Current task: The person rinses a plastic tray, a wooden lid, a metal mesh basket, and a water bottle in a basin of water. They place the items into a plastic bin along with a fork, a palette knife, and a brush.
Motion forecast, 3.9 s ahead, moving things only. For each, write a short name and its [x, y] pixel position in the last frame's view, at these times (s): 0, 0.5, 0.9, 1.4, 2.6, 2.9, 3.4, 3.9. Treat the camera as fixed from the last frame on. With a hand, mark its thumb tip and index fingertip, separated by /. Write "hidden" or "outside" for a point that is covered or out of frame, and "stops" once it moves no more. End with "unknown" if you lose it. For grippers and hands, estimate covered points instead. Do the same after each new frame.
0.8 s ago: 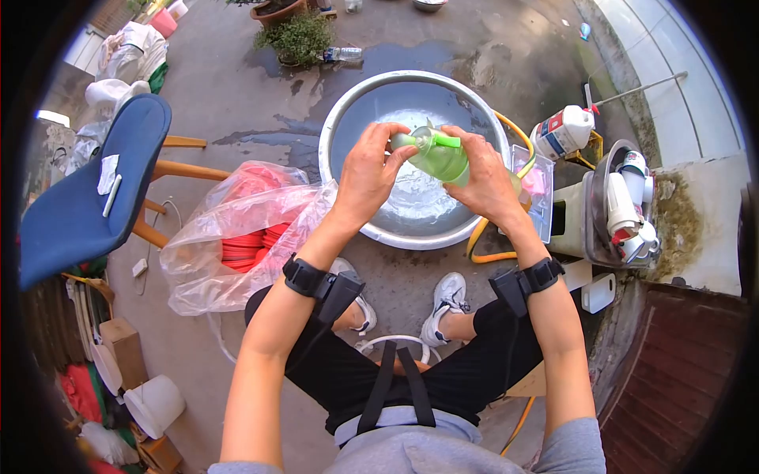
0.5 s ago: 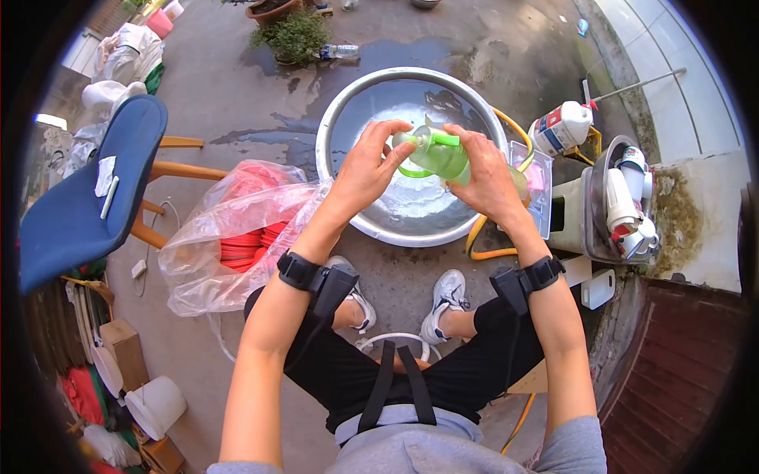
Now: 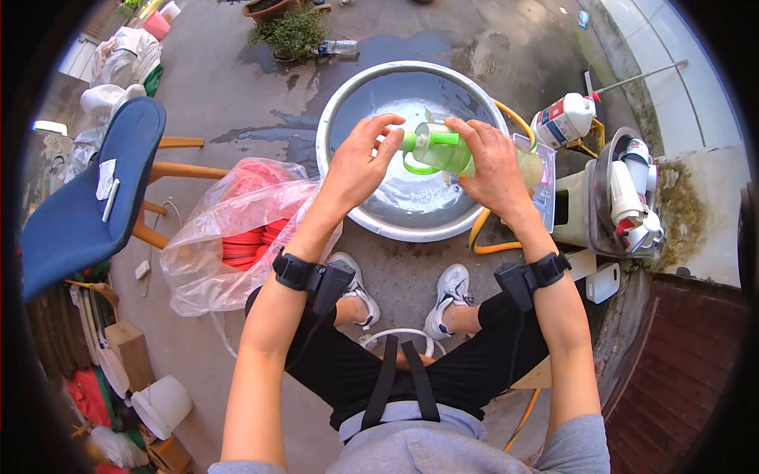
green translucent water bottle with tethered cap: [472, 155] [473, 157] [470, 152] [498, 182] [471, 159] [472, 160] [473, 162] [460, 167]
left hand: [398, 132]/[390, 127] [402, 134]/[394, 132] [389, 135]/[381, 130] [414, 180]/[407, 172] [396, 144]/[393, 141] [388, 143]/[375, 146] [400, 139]/[391, 140] [396, 146]/[399, 125]
right hand: [467, 167]/[452, 123] [468, 168]/[453, 123] [468, 163]/[461, 116] [481, 179]/[459, 136] [459, 173]/[448, 123] [461, 172]/[447, 124] [462, 172]/[444, 127] [445, 189]/[451, 130]

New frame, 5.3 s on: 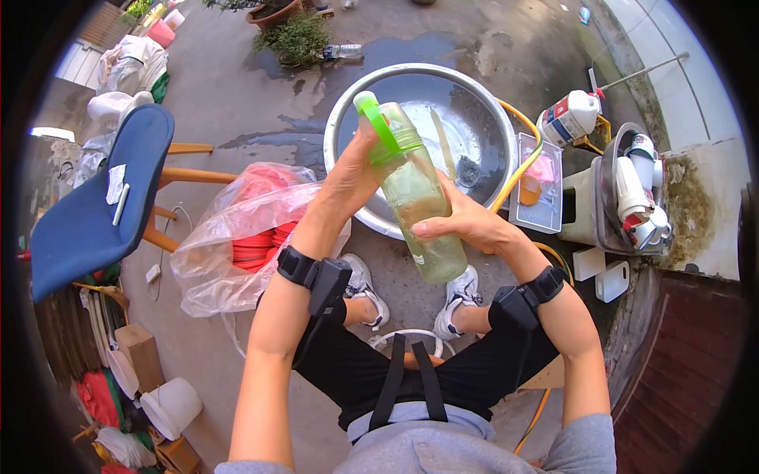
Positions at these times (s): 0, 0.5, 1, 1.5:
green translucent water bottle with tethered cap: [414, 193] [422, 180] [439, 168] [433, 178]
left hand: [376, 120]/[399, 117] [414, 122]/[409, 125] [388, 107]/[418, 120] [409, 113]/[420, 115]
right hand: [420, 226]/[414, 166] [416, 214]/[440, 150] [448, 187]/[429, 155] [424, 208]/[446, 151]

